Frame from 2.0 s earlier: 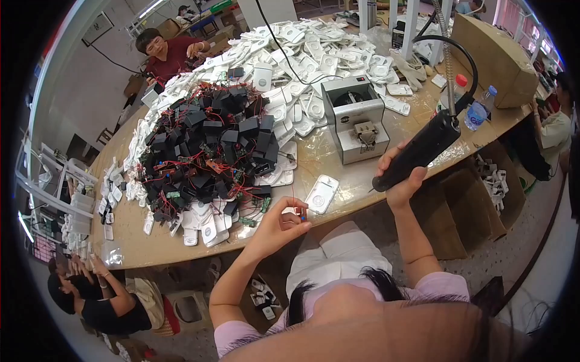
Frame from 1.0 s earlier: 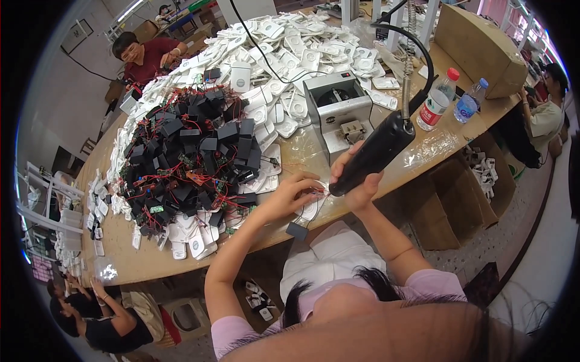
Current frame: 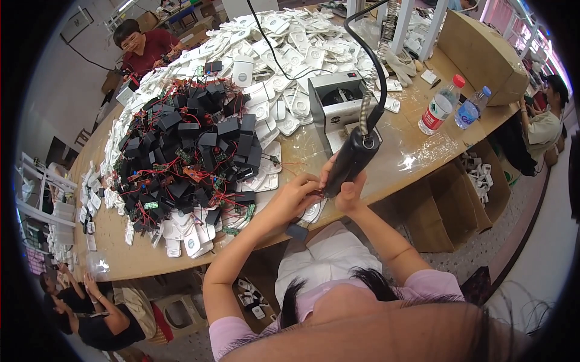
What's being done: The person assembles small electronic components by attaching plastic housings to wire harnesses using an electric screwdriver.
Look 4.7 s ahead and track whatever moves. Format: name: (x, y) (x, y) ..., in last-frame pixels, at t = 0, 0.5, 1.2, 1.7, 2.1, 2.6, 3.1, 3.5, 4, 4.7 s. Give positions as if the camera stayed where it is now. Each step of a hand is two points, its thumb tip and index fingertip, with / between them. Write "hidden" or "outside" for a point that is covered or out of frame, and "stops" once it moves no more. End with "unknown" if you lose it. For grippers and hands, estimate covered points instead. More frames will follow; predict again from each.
black electric screwdriver: (352, 161) (349, 171) (431, 150) (387, 91) (375, 100) (375, 97) (411, 131) (433, 150) (429, 151) (423, 155)
white plastic housing: hidden hidden hidden hidden (279, 113) (305, 212) (302, 213) (297, 209) stops
wire harness with black box: hidden hidden hidden hidden hidden hidden hidden hidden (272, 160) (264, 209)
left hand: (319, 199)/(322, 187) (318, 199)/(321, 190) (239, 307)/(237, 285) (277, 112)/(266, 109) (282, 137)/(284, 127) (308, 227)/(298, 205) (302, 217)/(310, 205) (263, 165)/(263, 152) (281, 155)/(279, 152) (259, 198)/(258, 187)
right hand: (348, 188)/(334, 158) (342, 192)/(330, 167) (447, 177)/(414, 139) (389, 100)/(375, 88) (382, 111)/(361, 97) (379, 103)/(362, 93) (414, 149)/(394, 122) (441, 172)/(414, 140) (437, 175)/(407, 142) (434, 179)/(401, 145)

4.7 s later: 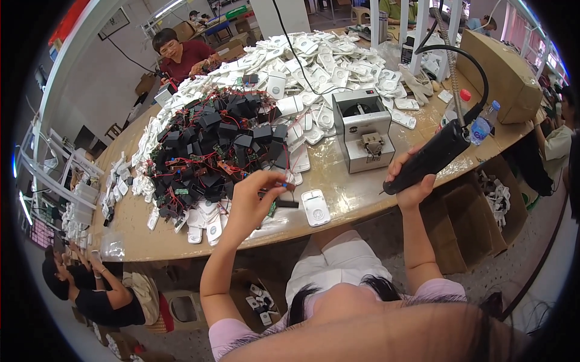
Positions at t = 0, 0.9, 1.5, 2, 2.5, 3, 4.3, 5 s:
black electric screwdriver: (428, 157) (407, 155) (356, 151) (352, 150) (343, 147) (340, 151) (347, 152) (338, 144)
wire harness with black box: (286, 201) (329, 236) (317, 237) (320, 231) (323, 231) (323, 231) (320, 226) (320, 224)
left hand: (283, 191)/(283, 181) (331, 239)/(327, 230) (322, 204)/(320, 197) (319, 197)/(318, 188) (322, 198)/(317, 190) (321, 199)/(318, 189) (316, 196)/(310, 191) (311, 193)/(308, 188)
right hand: (436, 177)/(409, 151) (416, 175)/(387, 150) (360, 167)/(341, 150) (354, 168)/(335, 151) (345, 163)/(330, 148) (341, 167)/(327, 151) (353, 167)/(333, 153) (341, 159)/(324, 145)

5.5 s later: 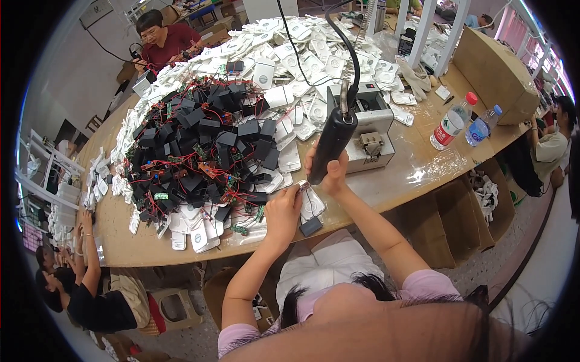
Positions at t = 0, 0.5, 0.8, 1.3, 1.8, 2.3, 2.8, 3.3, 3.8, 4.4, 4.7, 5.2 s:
black electric screwdriver: (332, 147) (327, 148) (324, 146) (314, 148) (344, 160) (445, 133) (431, 123) (392, 104) (390, 106) (387, 106) (393, 107) (415, 136)
white plastic housing: (311, 202) (311, 202) (311, 202) (312, 203) (300, 226) hidden hidden hidden hidden hidden hidden hidden
wire harness with black box: (311, 226) (311, 226) (311, 225) (311, 226) (302, 247) hidden hidden hidden hidden hidden hidden hidden
white plastic housing: hidden hidden hidden hidden hidden hidden hidden (310, 167) (306, 207) (310, 148) (318, 182) (315, 205)
white plastic housing: hidden hidden hidden hidden hidden hidden hidden hidden (320, 184) (320, 148) (316, 142) (316, 142)
left hand: (301, 193)/(298, 187) (300, 195)/(298, 188) (300, 194)/(298, 186) (300, 196)/(298, 188) (291, 216)/(287, 212) (254, 260)/(254, 238) (317, 127)/(323, 120) (304, 181)/(309, 171) (295, 225)/(300, 220) (312, 156)/(308, 151) (310, 206)/(318, 197) (267, 156)/(262, 141)
right hand: (333, 165)/(315, 144) (330, 165)/(313, 145) (327, 165)/(309, 145) (313, 165)/(302, 154) (351, 181)/(322, 154) (456, 149)/(430, 122) (433, 141)/(415, 113) (396, 113)/(378, 105) (382, 112)/(381, 107) (378, 113)/(379, 105) (386, 113)/(384, 102) (417, 149)/(400, 130)

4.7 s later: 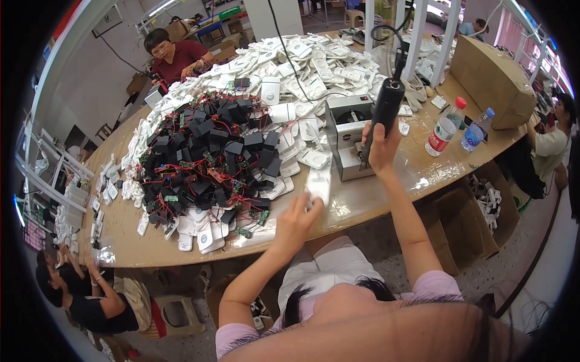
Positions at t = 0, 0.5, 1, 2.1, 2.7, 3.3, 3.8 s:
black electric screwdriver: (384, 116) (404, 140) hidden (400, 156) (361, 153) (341, 161) (338, 165)
white plastic housing: (317, 188) (314, 209) (314, 209) (314, 209) (316, 213) stops
wire harness with black box: hidden hidden (259, 112) (269, 239) (319, 234) stops
left hand: (310, 211)/(317, 202) (270, 164)/(266, 150) (260, 110)/(264, 102) (287, 236)/(272, 240) (318, 202)/(317, 195) stops
right hand: (376, 121)/(376, 112) (404, 150)/(391, 137) unknown

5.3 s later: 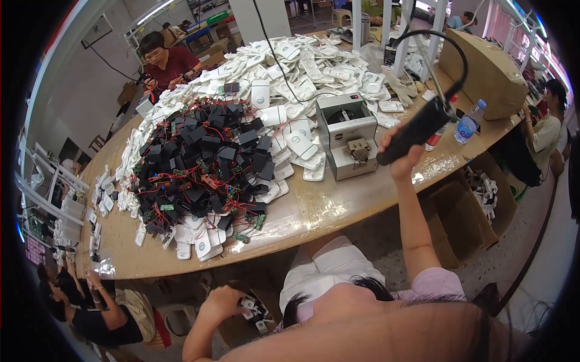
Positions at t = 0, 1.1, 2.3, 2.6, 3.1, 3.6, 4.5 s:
black electric screwdriver: (415, 131) (366, 105) (409, 146) (416, 151) (413, 153) (421, 158) (347, 142)
wire harness with black box: hidden hidden hidden (223, 106) (223, 133) (233, 113) (298, 229)
left hand: (250, 310)/(246, 297) (318, 211)/(303, 196) (236, 113)/(232, 101) (230, 108)/(224, 100) (234, 138)/(220, 136) (233, 106)/(231, 99) (307, 195)/(308, 182)
right hand: (418, 149)/(397, 124) (356, 116)/(362, 114) (417, 163)/(393, 142) (423, 165)/(398, 147) (423, 169)/(397, 148) (430, 174)/(405, 151) (351, 154)/(333, 141)

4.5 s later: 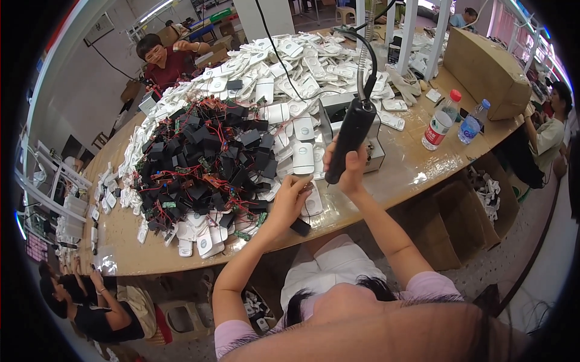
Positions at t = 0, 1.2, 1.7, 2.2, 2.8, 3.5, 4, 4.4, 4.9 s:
black electric screwdriver: (350, 140) (326, 148) (324, 149) (320, 154) (413, 142) (375, 106) (378, 102) (380, 118) (418, 144)
white plastic housing: (312, 201) (312, 203) (311, 203) (312, 206) (254, 300) hidden hidden hidden hidden
wire harness with black box: (300, 226) (301, 225) (300, 226) (301, 229) (261, 319) hidden hidden hidden hidden
white plastic housing: (304, 158) (304, 158) (304, 158) (304, 158) (304, 158) (304, 158) (297, 164) (302, 213) (311, 209)
left hand: (310, 193)/(311, 180) (310, 190)/(309, 180) (311, 190)/(309, 181) (309, 192)/(308, 181) (259, 291)/(256, 285) (316, 163)/(304, 153) (290, 164)/(298, 157) (297, 204)/(301, 200) (272, 150)/(278, 139)
right hand: (354, 152)/(337, 139) (325, 163)/(315, 148) (324, 165)/(314, 150) (320, 166)/(311, 162) (421, 157)/(394, 134) (374, 112)/(365, 106) (369, 110)/(372, 108) (378, 124)/(371, 114) (425, 158)/(402, 138)

